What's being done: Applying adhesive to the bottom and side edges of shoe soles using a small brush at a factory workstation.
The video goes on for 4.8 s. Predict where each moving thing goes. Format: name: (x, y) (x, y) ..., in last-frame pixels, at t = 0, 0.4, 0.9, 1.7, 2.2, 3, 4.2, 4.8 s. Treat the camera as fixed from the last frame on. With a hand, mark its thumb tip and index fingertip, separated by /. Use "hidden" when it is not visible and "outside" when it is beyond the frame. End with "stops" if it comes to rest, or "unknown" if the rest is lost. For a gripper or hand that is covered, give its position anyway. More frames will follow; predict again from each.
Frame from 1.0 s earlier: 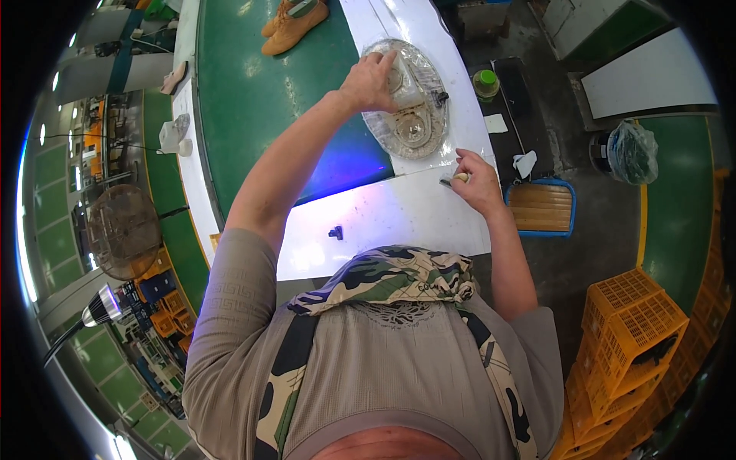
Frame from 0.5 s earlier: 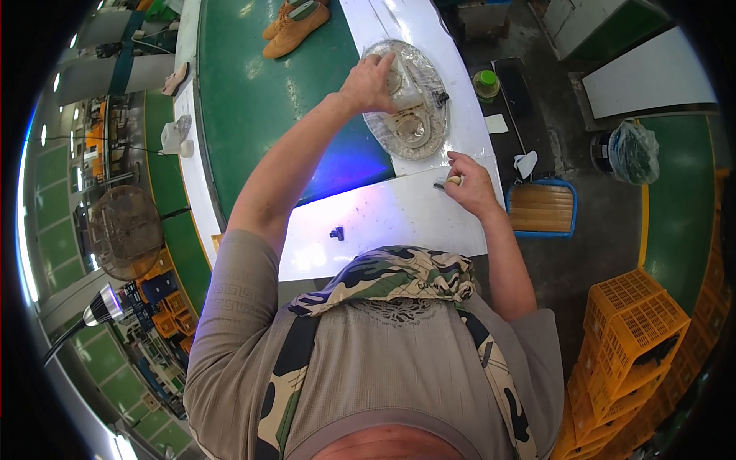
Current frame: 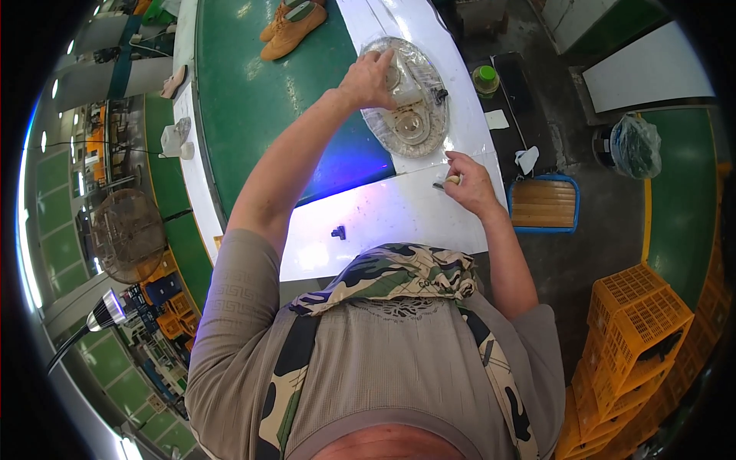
small glue brush: (449, 181) (430, 179) (430, 177) (430, 177) (432, 178) (451, 139) (419, 119) (434, 159)
right hand: (450, 182)/(454, 179) (435, 179)/(437, 175) (436, 179)/(433, 173) (437, 179)/(434, 174) (436, 179)/(436, 174) (454, 143)/(457, 139) (425, 121)/(424, 114) (438, 158)/(440, 152)

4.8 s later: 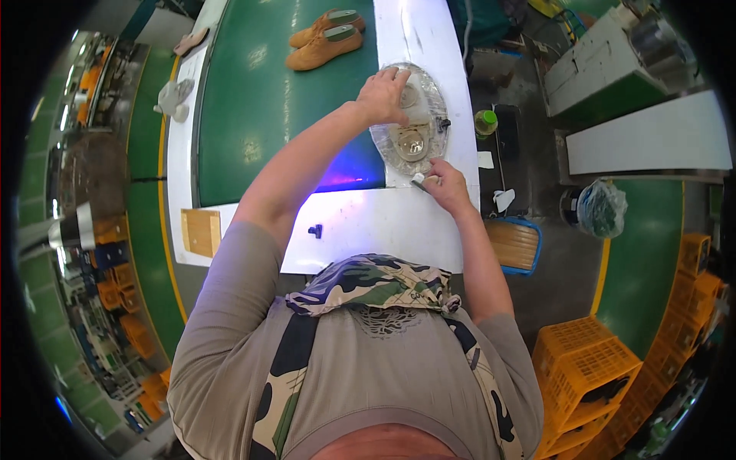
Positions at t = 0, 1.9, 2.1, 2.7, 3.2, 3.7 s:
small glue brush: (424, 181) (422, 182) (421, 182) (422, 183) (422, 183) (431, 201)
right hand: (429, 180)/(431, 176) (428, 184)/(429, 182) (427, 185)/(428, 183) (426, 186)/(427, 183) (427, 185)/(427, 183) (435, 202)/(437, 199)

